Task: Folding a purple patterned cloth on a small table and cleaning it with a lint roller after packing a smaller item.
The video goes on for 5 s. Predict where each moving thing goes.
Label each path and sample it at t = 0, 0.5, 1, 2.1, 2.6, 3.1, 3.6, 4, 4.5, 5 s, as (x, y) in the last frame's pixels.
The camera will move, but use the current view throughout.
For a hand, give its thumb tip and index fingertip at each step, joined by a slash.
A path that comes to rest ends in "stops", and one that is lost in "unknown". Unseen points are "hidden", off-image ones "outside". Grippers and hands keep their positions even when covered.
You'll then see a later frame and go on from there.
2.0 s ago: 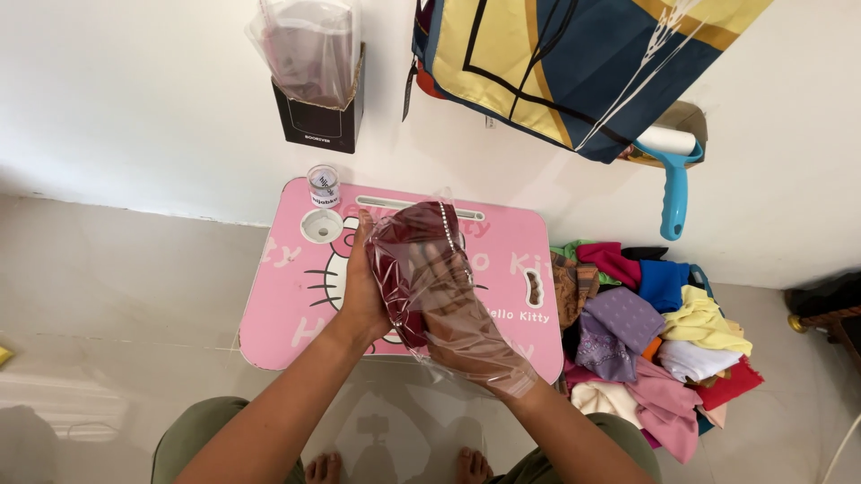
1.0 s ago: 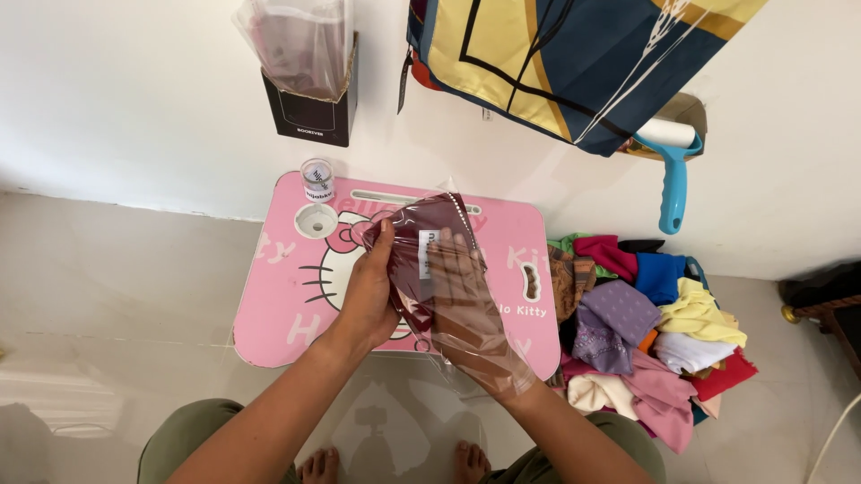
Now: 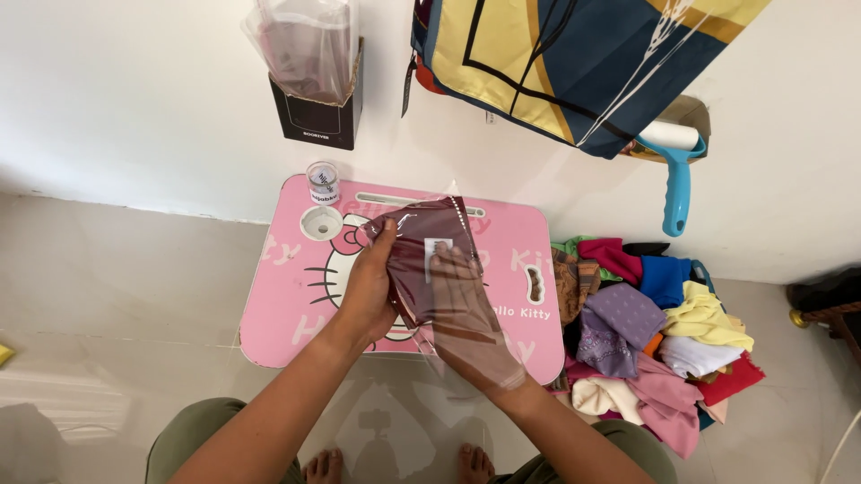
maroon cloth in clear plastic bag: (428, 259) (426, 258) (428, 258) (423, 258) (423, 258) (413, 253) (420, 252) (425, 254) (417, 254) (397, 230)
left hand: (390, 220)/(411, 231) (381, 218)/(412, 227) (381, 220)/(414, 227) (399, 229)/(419, 237) (392, 224)/(414, 234) (379, 216)/(408, 226) (377, 222)/(407, 223) (408, 239)/(425, 238) (418, 251)/(424, 243) (383, 232)/(391, 222)
right hand: (428, 312)/(429, 254) (413, 309)/(407, 264) (431, 304)/(423, 266) (426, 319)/(423, 264) (422, 322)/(428, 266) (434, 313)/(417, 272) (450, 318)/(417, 286) (458, 297)/(426, 281) (458, 290)/(432, 260) (485, 289)/(467, 266)

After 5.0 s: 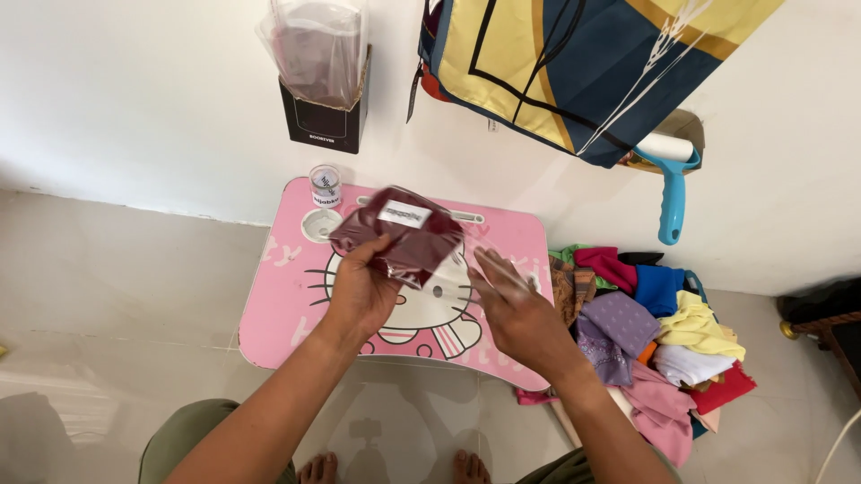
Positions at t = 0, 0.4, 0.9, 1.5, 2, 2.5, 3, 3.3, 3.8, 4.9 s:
maroon cloth in clear plastic bag: (400, 237) (396, 233) (477, 260) (445, 280) (436, 286) (432, 288) (441, 243) (433, 296) (421, 311) (431, 294)
left hand: (386, 239)/(394, 229) (405, 248)/(401, 226) (395, 267)/(367, 272) (431, 262)/(428, 249) (418, 245)/(418, 244) (415, 242)/(413, 244) (415, 224)/(413, 223) (400, 279)/(401, 278) (384, 327)/(383, 328) (415, 309)/(401, 293)
right hand: (485, 295)/(468, 272) (454, 281)/(417, 278) (502, 262)/(498, 245) (492, 261)/(486, 254) (490, 257)/(487, 255) (485, 253)/(485, 256) (483, 239)/(485, 235) (471, 295)/(474, 294) (452, 337)/(452, 340) (467, 309)/(465, 300)

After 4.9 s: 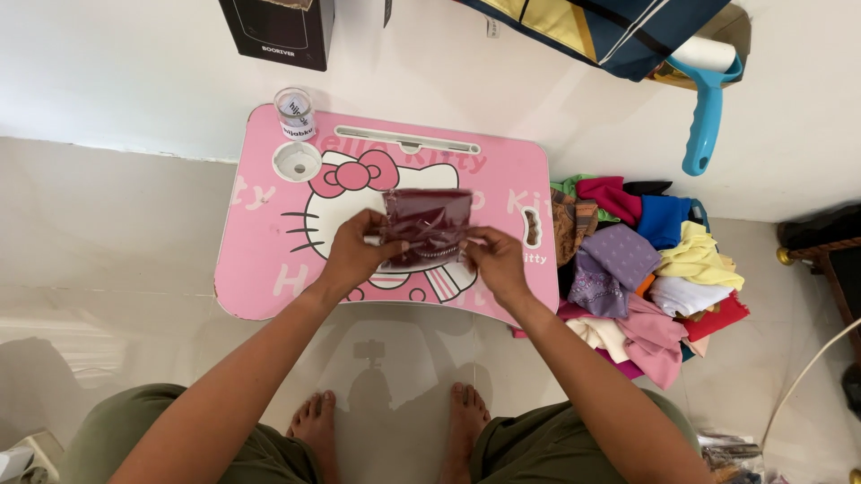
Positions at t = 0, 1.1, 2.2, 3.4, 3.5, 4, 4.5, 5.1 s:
left hand: (408, 247)/(391, 228) (423, 242)/(411, 209) (419, 239)/(410, 212) (419, 240)/(410, 213) (419, 241)/(410, 213) (414, 233)/(382, 210) (417, 207)/(388, 191) (414, 222)/(394, 228)
right hand: (464, 244)/(463, 234) (424, 241)/(432, 208) (420, 242)/(427, 210) (419, 244)/(428, 211) (419, 244)/(427, 211) (437, 240)/(463, 219) (457, 206)/(462, 204) (460, 208)/(467, 204)

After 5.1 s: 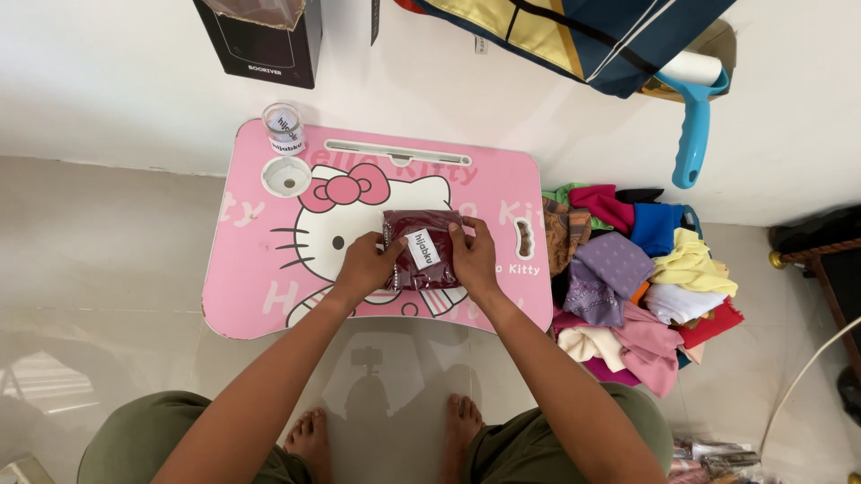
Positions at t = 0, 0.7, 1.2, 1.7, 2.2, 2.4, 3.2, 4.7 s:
maroon cloth in clear plastic bag: (421, 249) (418, 256) (417, 257) (420, 259) (430, 255) (433, 239) (682, 339) outside
purple patterned cloth: (607, 274) (607, 274) (607, 274) (607, 274) (607, 274) (607, 274) (607, 274) (558, 327)
left hand: (404, 241)/(385, 246) (424, 263)/(415, 225) unknown
right hand: (449, 225)/(457, 220) (424, 267)/(422, 231) (421, 271)/(418, 233) (430, 268)/(439, 217) (436, 240)/(453, 222) (446, 216)/(461, 207) (660, 346)/(689, 319) (593, 332)/(592, 331)

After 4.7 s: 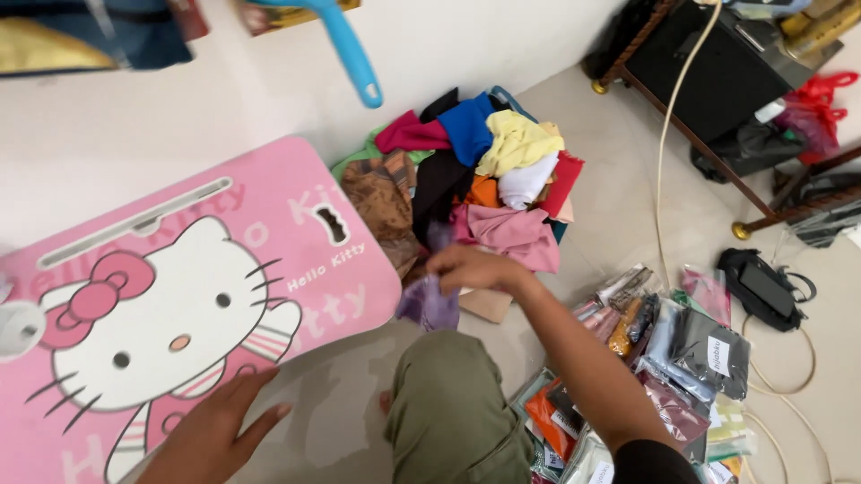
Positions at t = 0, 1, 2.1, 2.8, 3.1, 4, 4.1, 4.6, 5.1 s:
purple patterned cloth: (430, 296) (219, 340) (219, 348) (287, 384) (270, 384) (246, 365) (235, 361) (188, 384) (232, 374)
left hand: (279, 416)/(273, 369) (128, 347)/(94, 350) (147, 369)/(24, 292) outside (124, 427)/(104, 426) (102, 344)/(85, 336) (26, 354)/(1, 339) outside outside
right hand: (446, 292)/(446, 291) (173, 327)/(150, 289) (203, 273)/(211, 257) (240, 308)/(223, 270) (209, 270)/(209, 261) (202, 253)/(203, 266) (253, 193)/(253, 208) (411, 112)/(398, 113) (293, 171)/(294, 179)

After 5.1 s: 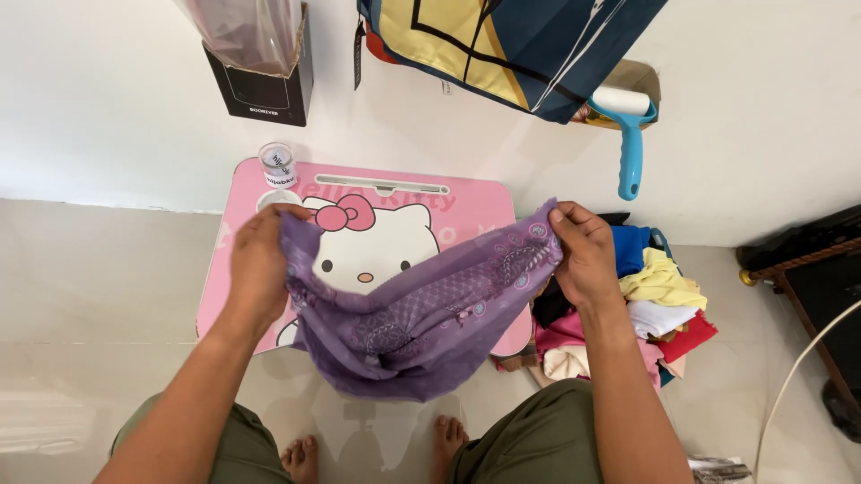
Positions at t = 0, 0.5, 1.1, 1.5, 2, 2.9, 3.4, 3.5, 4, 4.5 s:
purple patterned cloth: (404, 329) (421, 347) (434, 340) (419, 345) (433, 299) (421, 346) (433, 329) (433, 330) (416, 354) (419, 351)
left hand: (282, 212)/(308, 214) (451, 287)/(453, 276) (401, 337)/(386, 334) (393, 304)/(379, 313) (363, 268)/(362, 262) (404, 303)/(424, 273) (386, 294)/(404, 272) (382, 292)/(400, 271) (399, 297)/(410, 268) (411, 295)/(411, 280)
right hand: (554, 211)/(550, 216) (459, 268)/(456, 257) (593, 219)/(584, 223) (469, 278)/(506, 193) (533, 212)/(540, 205) (473, 296)/(458, 284) (506, 260)/(491, 240) (509, 264)/(493, 246) (423, 299)/(417, 289) (434, 288)/(429, 265)

